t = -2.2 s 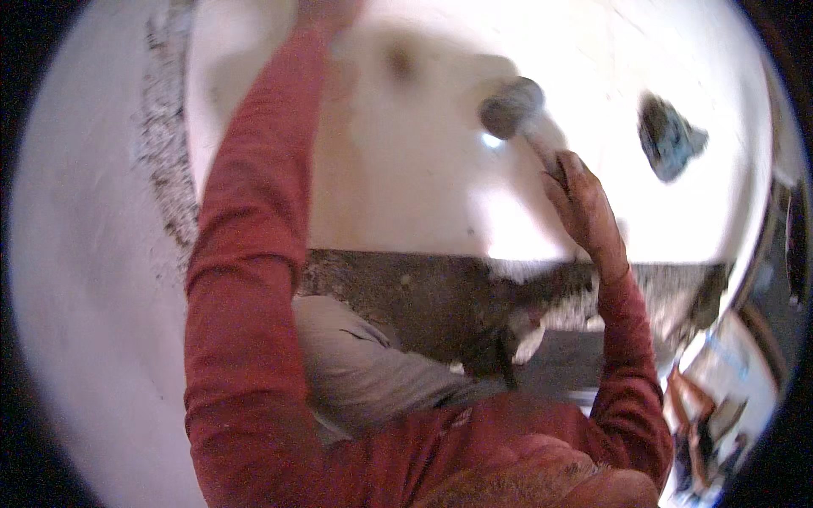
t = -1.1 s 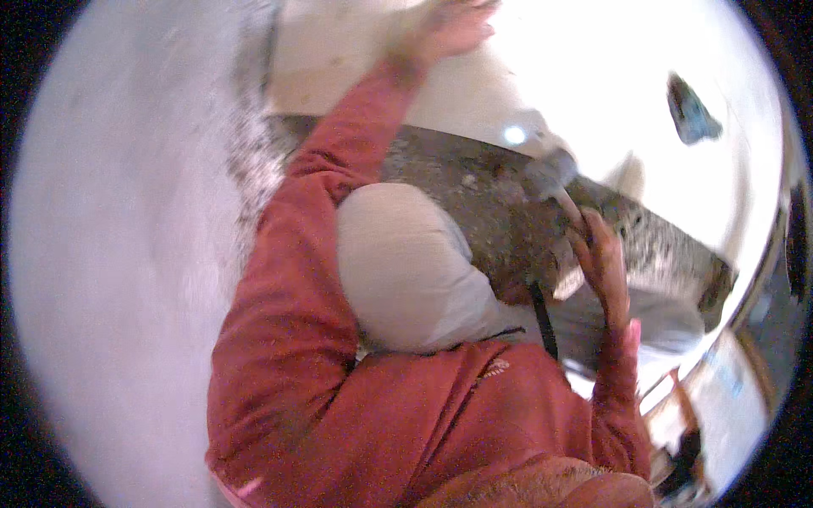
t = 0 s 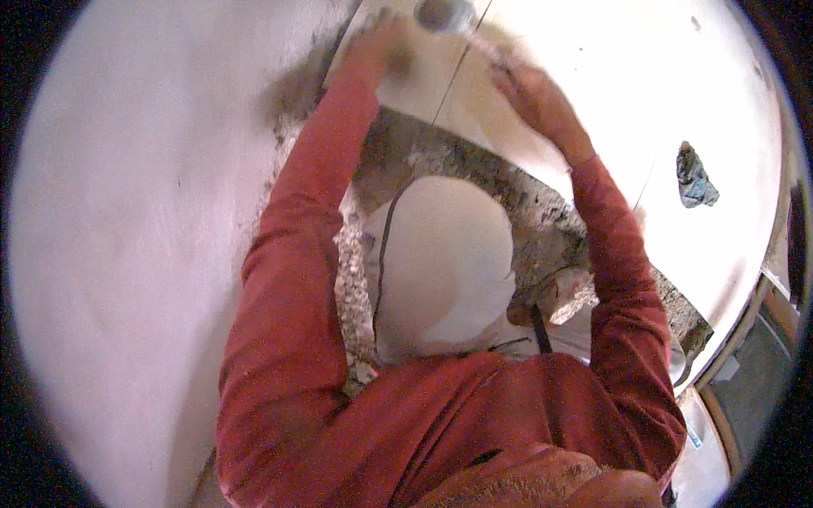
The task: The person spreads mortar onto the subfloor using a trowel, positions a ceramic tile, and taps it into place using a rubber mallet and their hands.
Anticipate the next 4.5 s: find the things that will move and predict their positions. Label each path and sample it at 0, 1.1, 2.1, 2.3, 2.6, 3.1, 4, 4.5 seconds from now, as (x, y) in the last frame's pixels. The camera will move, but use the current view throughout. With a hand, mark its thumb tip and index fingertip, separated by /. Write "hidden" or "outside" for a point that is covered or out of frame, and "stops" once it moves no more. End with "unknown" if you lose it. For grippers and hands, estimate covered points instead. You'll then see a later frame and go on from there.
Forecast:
rubber mallet with wooden handle: (464, 30) (562, 66) outside outside outside (678, 140) (712, 193) (690, 232)
left hand: (409, 52)/(398, 21) (421, 33)/(408, 2) (420, 39)/(409, 4) (428, 39)/(418, 6) (413, 37)/(400, 0) (420, 39)/(411, 2) (458, 199)/(464, 173) (537, 263)/(541, 237)
right hand: (494, 79)/(497, 65) (575, 120)/(572, 110) outside outside outside (670, 223)/(657, 214) (698, 251)/(686, 253) (675, 282)/(661, 263)

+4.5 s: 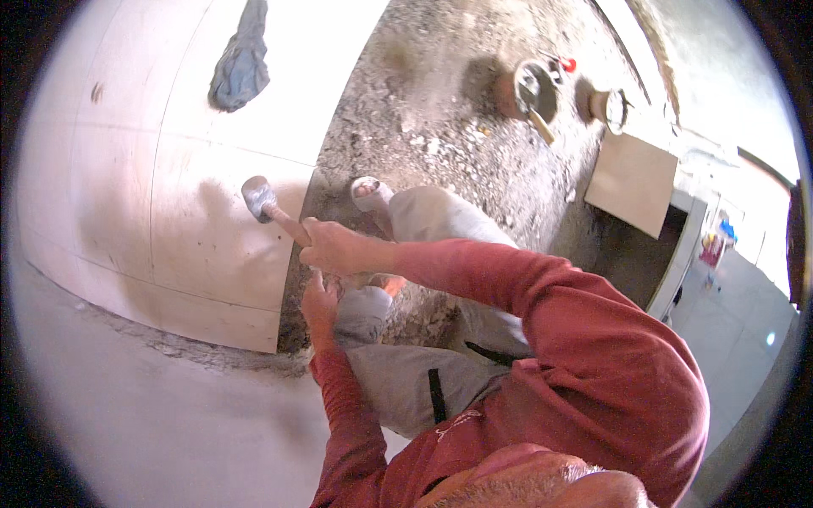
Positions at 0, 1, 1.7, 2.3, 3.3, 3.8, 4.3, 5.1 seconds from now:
rubber mallet with wooden handle: (273, 212) (567, 304) (491, 408) (574, 328) (693, 54) (643, 47) (599, 45) (595, 33)
left hand: (333, 279)/(321, 266) (314, 426)/(305, 403) (268, 424)/(242, 380) (380, 427)/(324, 396) (701, 74)/(688, 88) (656, 73)/(633, 64) (607, 57)/(603, 67) (603, 46)/(597, 52)
right hand: (308, 254)/(304, 239) (556, 337)/(553, 336) (483, 429)/(488, 411) (566, 351)/(559, 358) (675, 149)/(668, 155) (583, 135)/(576, 131) (539, 98)/(535, 100) (546, 58)/(545, 76)

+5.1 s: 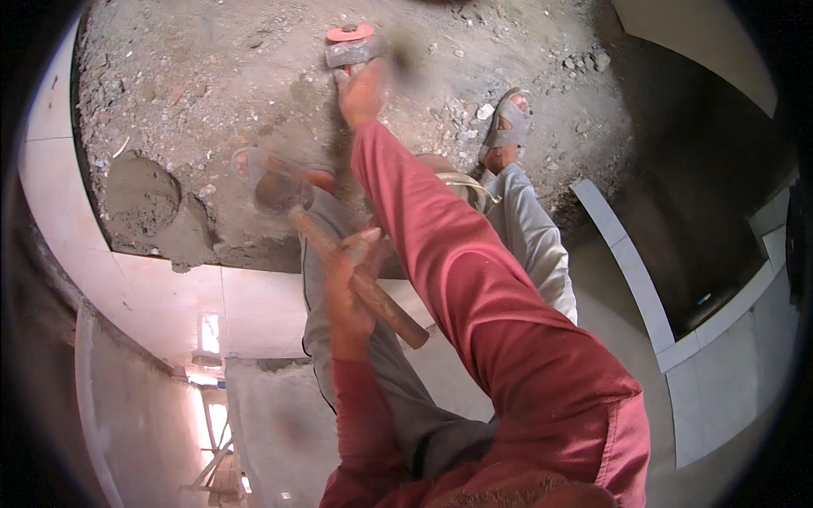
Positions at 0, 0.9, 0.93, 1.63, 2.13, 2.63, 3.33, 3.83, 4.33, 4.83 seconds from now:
rubber mallet with wooden handle: (307, 225) (351, 200) (344, 206) (310, 208) (219, 239) (204, 218) (258, 236) (249, 223) (206, 315) (183, 325)
mortar bucket with wire handle: (451, 182) (451, 182) (451, 182) (436, 202) (378, 162) hidden hidden hidden hidden hidden
steel trowel with wooden handle: (463, 237) (463, 237) (463, 237) (463, 237) (416, 222) hidden hidden hidden hidden outside
small steel hammer: (352, 56) (595, 81) (585, 77) (555, 104) (555, 104) (555, 104) (555, 104) (555, 104) (555, 104) hidden
chisel with orange grip: (349, 34) (596, 61) (587, 56) (589, 67) (589, 67) (589, 67) (589, 67) (589, 67) (589, 67) hidden
left hand: (351, 248)/(368, 233) (382, 227)/(399, 212) (379, 228)/(396, 213) (347, 233)/(369, 213) (257, 253)/(273, 224) (224, 237)/(240, 210) (279, 234)/(284, 211) (277, 238)/(279, 225) (225, 308)/(226, 283) (203, 312)/(198, 292)
right hand: (339, 74)/(376, 59) (577, 91)/(583, 91) (567, 97)/(572, 92) (468, 236)/(470, 230) (408, 173)/(419, 183) unknown

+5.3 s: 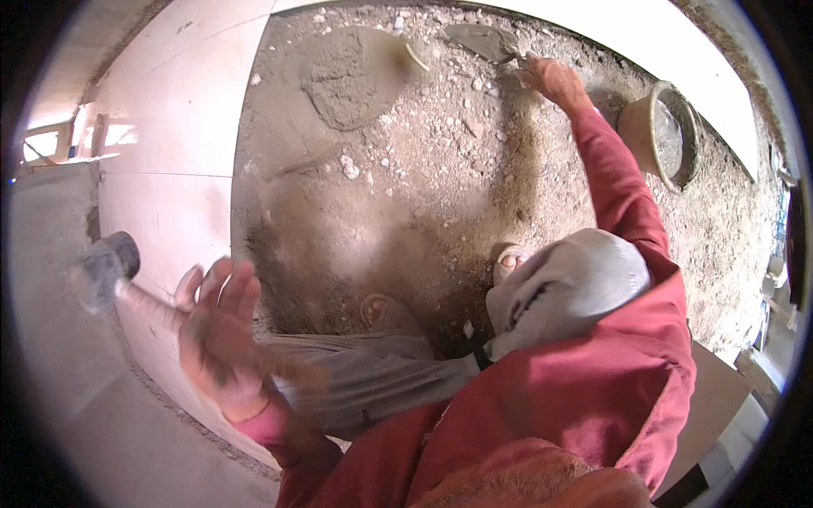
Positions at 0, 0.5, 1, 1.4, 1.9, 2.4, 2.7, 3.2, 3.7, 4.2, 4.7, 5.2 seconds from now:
rubber mallet with wooden handle: (135, 296) (176, 220) (177, 201) (159, 243) (145, 266) (160, 214) (155, 256) (154, 255) (151, 244) (156, 257) (155, 251) (152, 258)
steel trowel with wooden handle: (493, 46) (546, 62) (441, 44) (386, 71) (367, 51) (335, 35) outside (323, 42) (312, 157) (422, 46) (394, 63) (376, 34)
left hand: (190, 307)/(186, 254) (194, 230)/(221, 189) (210, 209)/(234, 161) (181, 238)/(188, 200) (170, 251)/(173, 224) (206, 229)/(220, 215) (199, 260)/(202, 241) (202, 271)/(205, 247) (199, 255)/(202, 236) (193, 263)/(194, 244) (196, 261)/(199, 239) (195, 269)/(201, 252)
right hand: (522, 72)/(532, 62) (552, 93)/(563, 92) (479, 85)/(497, 74) (438, 86)/(449, 63) (407, 53)/(418, 34) (371, 37)/(381, 21) (395, 2)/outside (337, 60)/(347, 54) (328, 170)/(339, 168) (441, 62)/(442, 79) (453, 61)/(450, 59) (384, 54)/(386, 72)

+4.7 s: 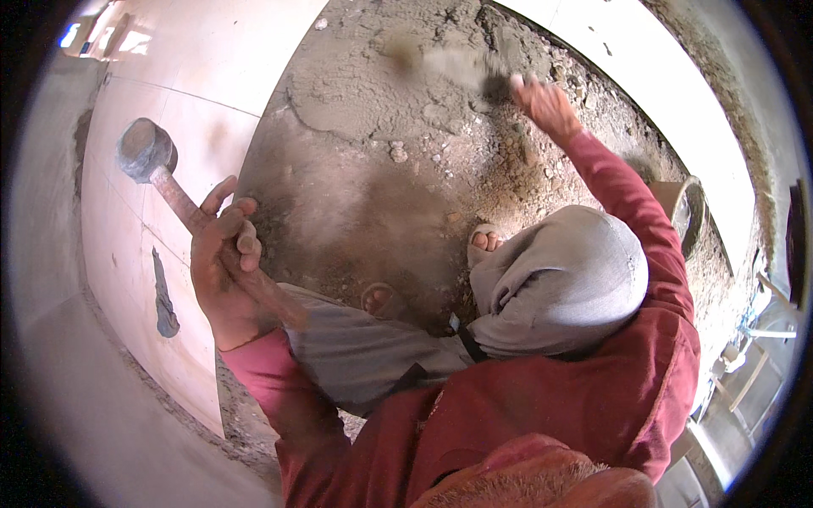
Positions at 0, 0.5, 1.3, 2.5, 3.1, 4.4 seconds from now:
rubber mallet with wooden handle: (169, 187) (160, 194) (175, 177) (175, 189) (170, 192) (158, 222)
steel trowel with wooden handle: (467, 66) (467, 33) (392, 49) (367, 31) (294, 74) (389, 86)
left hand: (225, 214)/(228, 185) (215, 222)/(227, 202) (239, 218)/(243, 190) (230, 225)/(232, 204) (228, 224)/(228, 199) (207, 243)/(218, 225)
right hand: (525, 87)/(523, 84) (470, 56)/(463, 73) (436, 45)/(443, 31) (409, 23)/(400, 13) (349, 87)/(342, 70) (435, 80)/(441, 70)

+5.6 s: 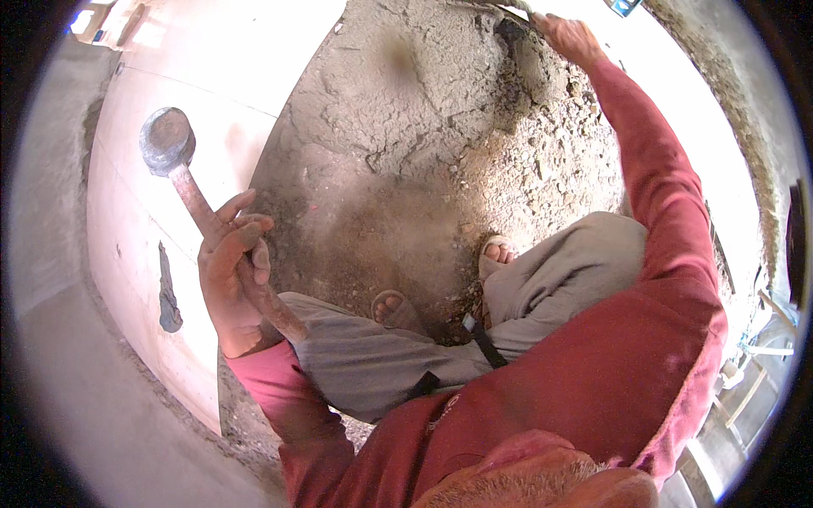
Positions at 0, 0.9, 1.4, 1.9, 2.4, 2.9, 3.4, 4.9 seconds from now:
rubber mallet with wooden handle: (185, 184) (196, 181) (179, 197) (186, 193) (172, 211) (188, 213) (207, 175) (161, 250)
steel trowel with wooden handle: (500, 5) (533, 23) (613, 59) (559, 59) (516, 114) (472, 87) outside (558, 69)
left hand: (245, 229)/(254, 209) (262, 245)/(264, 221) (230, 242)/(232, 212) (234, 249)/(244, 232) (249, 255)/(263, 235) (255, 266)/(276, 256) (271, 238)/(284, 226) (253, 306)/(262, 265)
right hand: (547, 27)/(539, 18) (569, 54)/(558, 43) (616, 101)/(616, 96) (574, 89)/(576, 83) (559, 152)/(557, 135) (527, 117)/(528, 97) (436, 8)/outside (565, 96)/(563, 105)

